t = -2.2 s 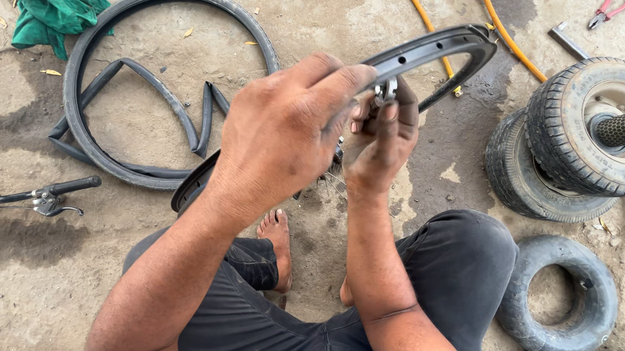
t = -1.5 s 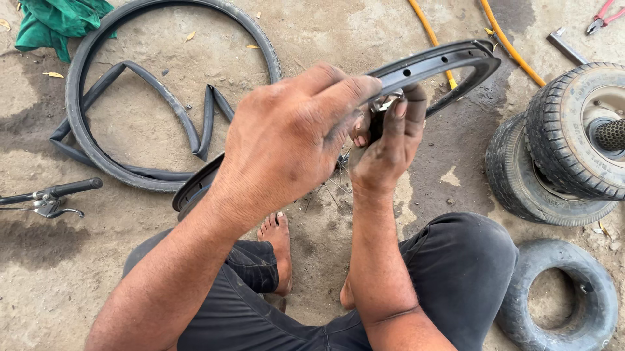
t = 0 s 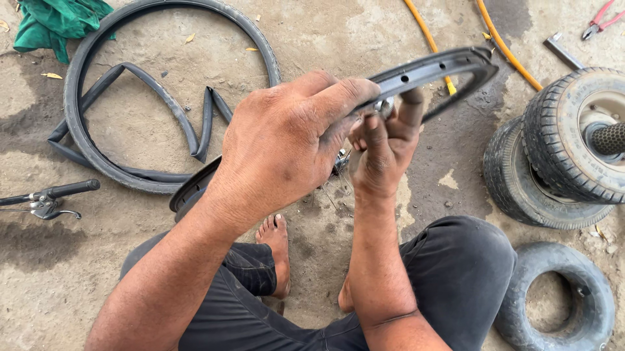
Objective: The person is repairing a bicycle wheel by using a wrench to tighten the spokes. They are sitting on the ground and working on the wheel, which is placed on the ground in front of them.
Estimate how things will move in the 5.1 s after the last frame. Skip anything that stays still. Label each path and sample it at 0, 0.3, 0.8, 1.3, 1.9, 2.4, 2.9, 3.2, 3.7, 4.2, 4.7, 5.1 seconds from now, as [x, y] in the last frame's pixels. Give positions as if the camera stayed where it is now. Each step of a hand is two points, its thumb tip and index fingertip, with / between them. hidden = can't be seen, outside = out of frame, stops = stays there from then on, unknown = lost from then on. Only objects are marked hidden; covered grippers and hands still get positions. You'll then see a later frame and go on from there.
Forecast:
black bicycle wheel with spokes: [334, 137] [335, 137] [336, 139] [331, 140] [329, 138] [322, 140] [322, 139] [321, 141] [322, 140] [318, 137] [329, 138] [343, 140]
round metal spoke wrench: [383, 107] [385, 111] [383, 111] [387, 109] [385, 107] [378, 107] [381, 108] [387, 104] [383, 105] [383, 101] [424, 105] [460, 108]
left hand: [357, 122]/[367, 85] [358, 127]/[368, 91] [356, 127]/[372, 86] [355, 132]/[372, 86] [355, 126]/[371, 81] [348, 130]/[364, 85] [355, 125]/[366, 85] [353, 129]/[369, 81] [353, 124]/[366, 81] [342, 107]/[355, 69] [362, 112]/[376, 76] [364, 124]/[422, 83]
right hand: [392, 111]/[388, 89] [403, 108]/[399, 91] [375, 114]/[394, 89] [410, 101]/[384, 101] [402, 105]/[399, 87] [387, 124]/[392, 87] [403, 97]/[392, 87] [408, 108]/[390, 90] [398, 100]/[394, 87] [392, 109]/[384, 99] [416, 109]/[401, 91] [495, 97]/[462, 105]

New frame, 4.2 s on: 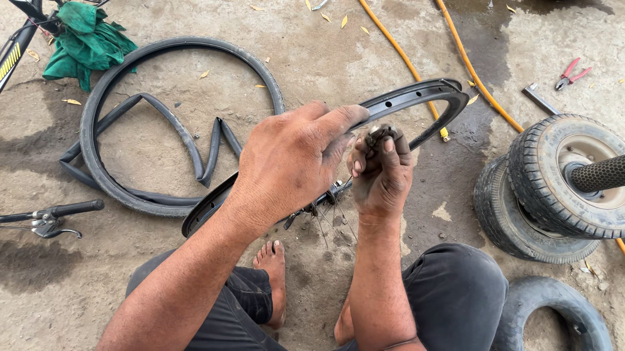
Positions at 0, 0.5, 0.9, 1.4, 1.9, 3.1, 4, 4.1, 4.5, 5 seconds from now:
black bicycle wheel with spokes: [326, 164] [335, 166] [347, 168] [346, 169] [346, 163] [346, 161] [347, 164] [349, 169] [347, 157] [356, 157]
round metal spoke wrench: [381, 137] [416, 141] [447, 145] [408, 142] [375, 139] [383, 135] [384, 140] [382, 139] [377, 134] [370, 138]
left hand: [347, 140]/[359, 110] [364, 144]/[376, 116] [365, 155]/[414, 123] [377, 145]/[396, 123] [365, 147]/[387, 115] [363, 143]/[386, 113] [368, 150]/[391, 123] [381, 158]/[399, 133] [361, 147]/[377, 117] [361, 146]/[383, 115]
right hand: [389, 143]/[382, 135] [409, 144]/[397, 129] [476, 137]/[449, 143] [413, 136]/[401, 127] [373, 149]/[380, 127] [385, 147]/[387, 128] [393, 145]/[393, 129] [396, 147]/[394, 130] [376, 149]/[385, 144] [367, 151]/[378, 148]

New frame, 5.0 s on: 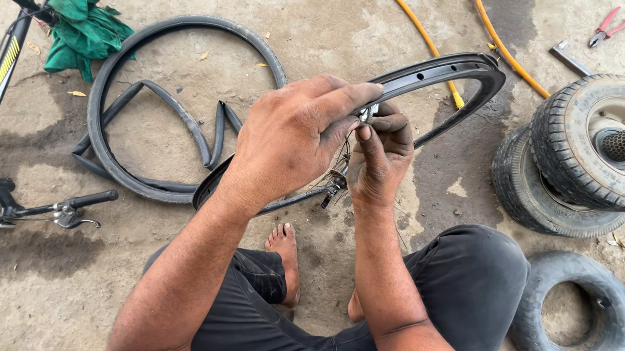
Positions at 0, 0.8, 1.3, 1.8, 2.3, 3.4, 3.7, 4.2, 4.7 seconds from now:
round metal spoke wrench: [367, 114] [377, 123] [380, 116] [381, 122] [384, 116] [377, 107] [393, 107] [380, 118] [375, 121]
left hand: [354, 124]/[376, 87] [366, 134]/[388, 96] [363, 129]/[384, 92] [366, 131]/[384, 97] [359, 129]/[383, 93] [356, 119]/[379, 83] [355, 121]/[376, 82] [345, 117]/[367, 82] [348, 119]/[371, 82]
right hand: [364, 130]/[377, 125] [379, 129]/[386, 97] [391, 123]/[390, 103] [396, 113]/[387, 100] [395, 126]/[387, 106] [378, 123]/[383, 92] [389, 117]/[400, 94] [361, 121]/[396, 116] [358, 124]/[392, 125]

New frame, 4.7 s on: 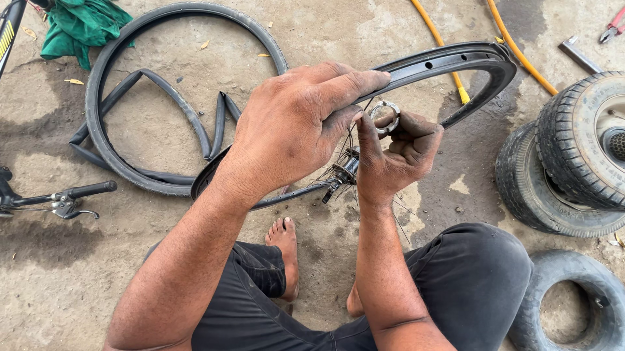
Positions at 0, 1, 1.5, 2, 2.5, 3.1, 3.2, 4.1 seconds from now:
black bicycle wheel with spokes: [353, 129] [361, 131] [358, 138] [353, 143] [352, 142] [348, 136] stops
left hand: [357, 114]/[382, 76] [364, 121]/[389, 83] [365, 131]/[397, 89] [368, 135]/[400, 85] [374, 131]/[410, 81] [400, 110]/[422, 73] [385, 122]/[424, 75] [382, 120]/[414, 86]
right hand: [365, 119]/[400, 121] [393, 125]/[390, 117] [402, 119]/[402, 102] [399, 112]/[394, 87] [390, 122]/[402, 88] [432, 96]/[428, 70] [436, 101]/[432, 70] [400, 108]/[405, 81]

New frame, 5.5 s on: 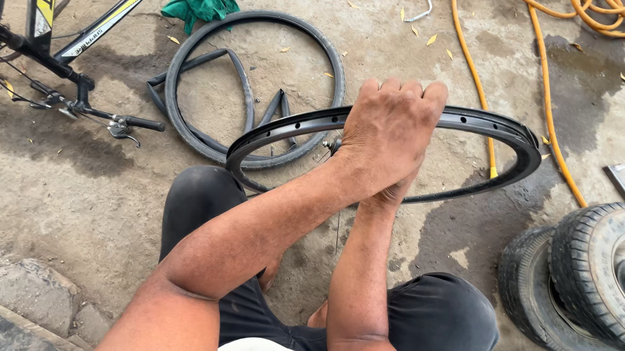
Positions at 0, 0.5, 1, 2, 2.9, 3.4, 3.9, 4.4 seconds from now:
black bicycle wheel with spokes: [384, 154] [378, 152] [380, 162] [314, 127] [311, 115] stops
round metal spoke wrench: hidden hidden [418, 139] [384, 137] [360, 106] stops
left hand: [419, 124]/[421, 110] [420, 112]/[424, 106] [397, 131]/[403, 117] [330, 129]/[351, 84] [329, 96]/[350, 69] [330, 95]/[350, 68] [332, 97]/[350, 67] [324, 79]/[329, 61]
right hand: [397, 132]/[412, 110] [398, 129]/[411, 115] [405, 132]/[439, 126] [389, 138]/[397, 127] [349, 116]/[366, 105] [355, 118]/[367, 110] [346, 112]/[356, 113] [356, 112]/[368, 107]

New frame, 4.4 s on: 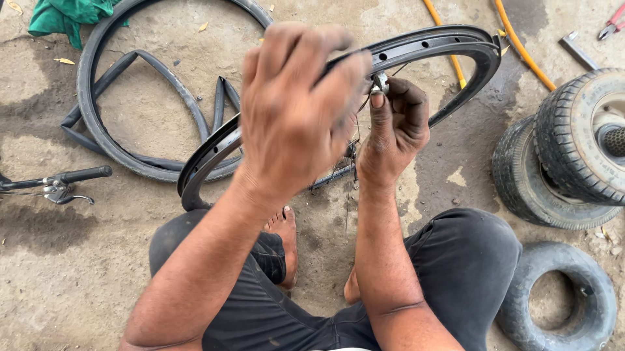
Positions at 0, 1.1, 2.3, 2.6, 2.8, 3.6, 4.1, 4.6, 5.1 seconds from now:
black bicycle wheel with spokes: [340, 121] [341, 117] [340, 124] [341, 124] [340, 127] [351, 119] [317, 119] [317, 117] [309, 110]
round metal spoke wrench: [380, 83] [380, 71] [379, 92] [376, 90] [384, 96] [407, 71] hidden hidden hidden
left hand: [353, 79]/[360, 57] [390, 90]/[386, 69] [391, 107]/[379, 72] [398, 101]/[388, 67] [392, 124]/[378, 87] [397, 85]/[401, 48] [363, 81]/[352, 62] [360, 85]/[356, 66] [339, 56]/[334, 53]
right hand: [377, 93]/[389, 83] [380, 90]/[403, 80] [397, 93]/[373, 74] [393, 88]/[372, 79] [400, 88]/[382, 85] [418, 68]/[409, 57] [378, 87]/[368, 81] [391, 76]/[386, 68] [354, 71]/[365, 51]

